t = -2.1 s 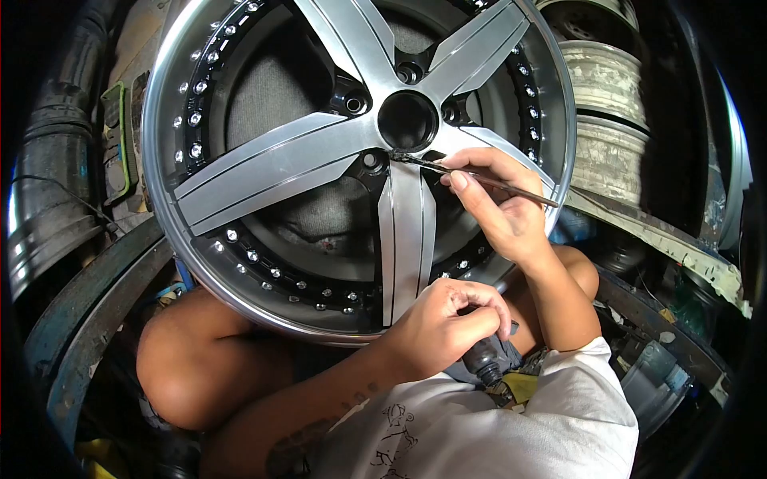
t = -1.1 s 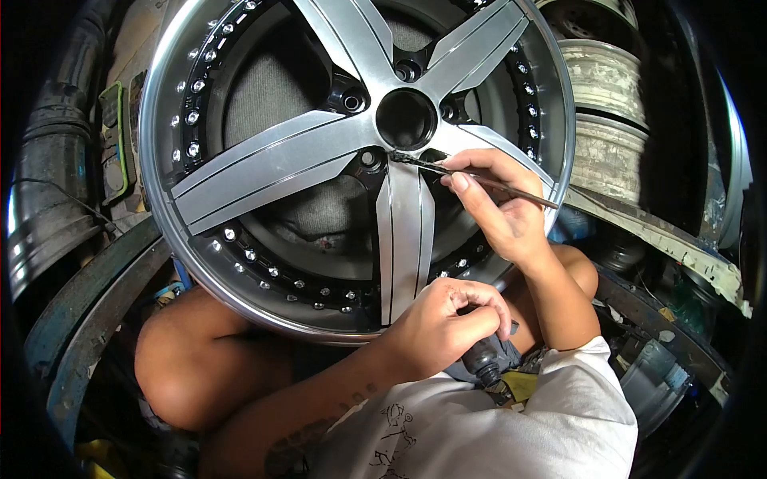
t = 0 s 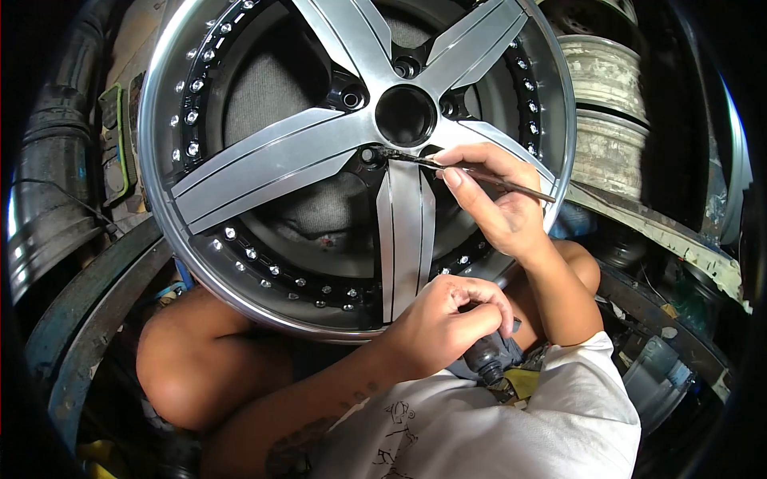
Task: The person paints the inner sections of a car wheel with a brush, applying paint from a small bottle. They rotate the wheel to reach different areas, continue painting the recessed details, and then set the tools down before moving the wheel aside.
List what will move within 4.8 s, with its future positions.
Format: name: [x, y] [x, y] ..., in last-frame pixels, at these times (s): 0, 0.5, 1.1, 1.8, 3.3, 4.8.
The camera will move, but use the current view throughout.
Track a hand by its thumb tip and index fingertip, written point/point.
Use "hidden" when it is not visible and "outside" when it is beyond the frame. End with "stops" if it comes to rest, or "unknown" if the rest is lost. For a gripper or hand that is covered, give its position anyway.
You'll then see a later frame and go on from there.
silver and black five-spoke car wheel: [405, 116] [405, 116] [415, 127] [396, 115] [404, 133] [406, 135]
thin paintbrush: [469, 174] [492, 162] [592, 154] [558, 192] [563, 120] [536, 119]
small black paint bottle: [482, 354] [477, 347] [366, 301] [245, 53] [328, 302] [479, 342]
left hand: [496, 318]/[503, 337] [493, 312]/[499, 331] [357, 229]/[415, 252] [258, 34]/[271, 39] [304, 262]/[330, 263] [478, 303]/[494, 322]
right hand: [450, 177]/[441, 159] [487, 161]/[475, 146] [609, 159]/[585, 138] [558, 188]/[538, 180] [586, 118]/[563, 107] [561, 119]/[537, 111]

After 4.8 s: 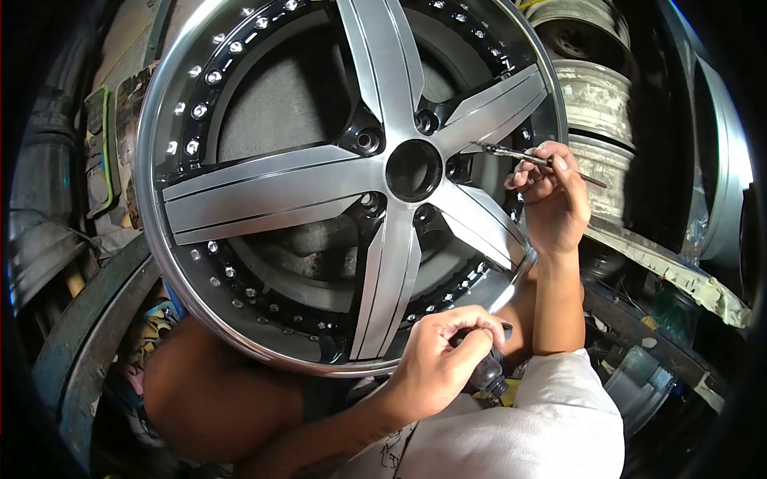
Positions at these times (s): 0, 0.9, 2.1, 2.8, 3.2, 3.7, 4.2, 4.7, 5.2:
thin paintbrush: [539, 162] [513, 240] [506, 238] stops
right hand: [563, 163]/[540, 154] [505, 238]/[489, 226] [498, 236]/[484, 224] [498, 235]/[484, 224] stops

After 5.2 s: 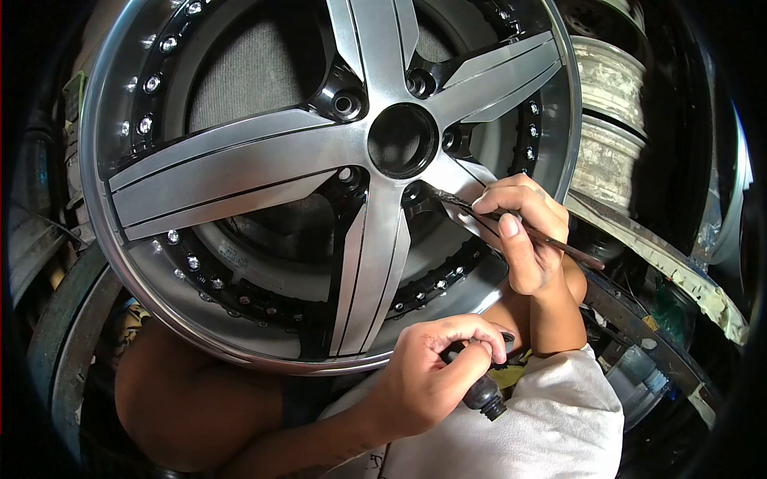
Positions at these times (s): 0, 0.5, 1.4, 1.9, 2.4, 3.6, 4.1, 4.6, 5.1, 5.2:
thin paintbrush: [514, 226] [515, 224] [651, 279] [585, 377] [572, 384] [559, 381] [552, 371] [549, 374] [555, 385] [559, 392]
small black paint bottle: [478, 387] [477, 388] [485, 407] [497, 432] [488, 407] [507, 376] [498, 360] [487, 367] [490, 381] [494, 386]
left hand: [480, 346]/[496, 363] [482, 349]/[492, 360] [499, 377]/[510, 384] [517, 415]/[521, 415] [505, 395]/[511, 391] [498, 319]/[506, 322] [479, 304]/[489, 304] [476, 311]/[487, 304] [484, 338]/[495, 331] [486, 341]/[499, 333]
right hand: [503, 218]/[488, 205] [506, 218]/[490, 203] [652, 285]/[652, 252] [563, 392]/[576, 378] [528, 403]/[559, 403] [539, 385]/[561, 395] [533, 381]/[544, 384] [512, 392]/[530, 402] [513, 393]/[526, 407] [510, 400]/[533, 406]

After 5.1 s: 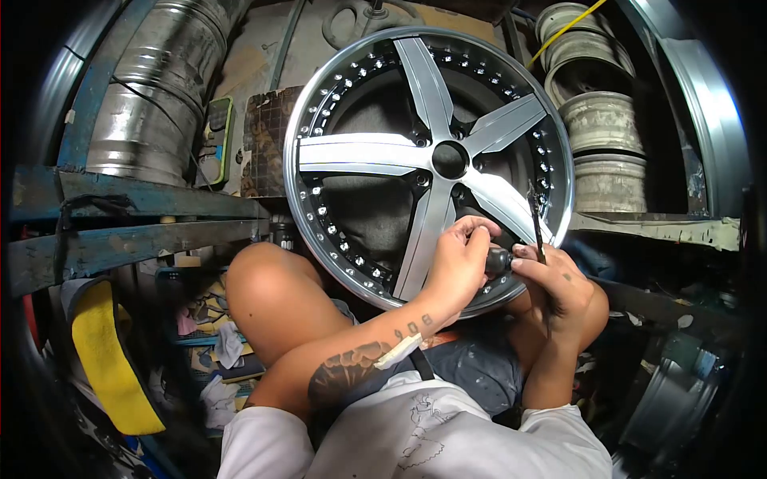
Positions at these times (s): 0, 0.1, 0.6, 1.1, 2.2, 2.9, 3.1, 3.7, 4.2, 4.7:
thin paintbrush: [541, 249] [544, 250] [540, 242] [534, 221] [526, 225] [559, 225] [559, 226] [554, 223] [553, 222] [549, 215]
small black paint bottle: [497, 260] [500, 261] [495, 251] [487, 237] [494, 248] [539, 236] [538, 236] [533, 234] [531, 234] [527, 229]
left hand: [487, 227]/[497, 232] [488, 226]/[499, 230] [477, 212]/[491, 216] [461, 194]/[477, 197] [484, 219]/[493, 222] [433, 156]/[440, 133] [432, 161]/[437, 136] [431, 156]/[437, 133] [429, 155]/[435, 133] [457, 184]/[463, 157]
right hand: [517, 273]/[520, 259] [514, 272]/[524, 255] [505, 250]/[525, 245] [502, 249]/[511, 225] [500, 268]/[509, 239] [547, 249]/[556, 231] [547, 248]/[555, 232] [544, 247]/[551, 229] [542, 247]/[549, 229] [537, 245]/[544, 224]

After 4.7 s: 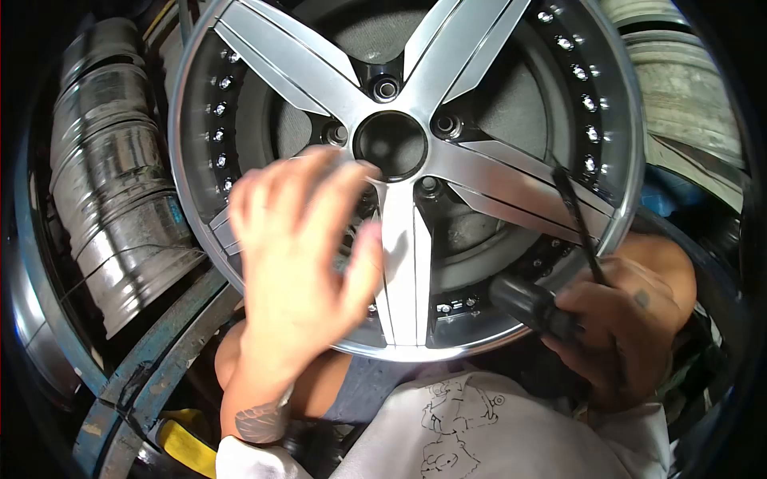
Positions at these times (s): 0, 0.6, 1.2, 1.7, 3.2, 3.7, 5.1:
silver and black five-spoke car wheel: [391, 146] [391, 146] [391, 146] [382, 163] [366, 151] stops
thin paintbrush: [592, 257] [535, 421] [561, 452] hidden [390, 151] [389, 147] [385, 144]
small black paint bottle: [532, 307] [454, 440] [491, 444] [486, 436] hidden hidden hidden
left hand: [374, 241]/[369, 177] [442, 459]/[480, 419] [492, 445]/[499, 422] [478, 440]/[490, 432] [463, 398]/[473, 356] [453, 401]/[468, 359] [440, 401]/[455, 367]
right hand: [551, 336]/[570, 299] [512, 425]/[486, 450] [510, 466]/[544, 441] unknown

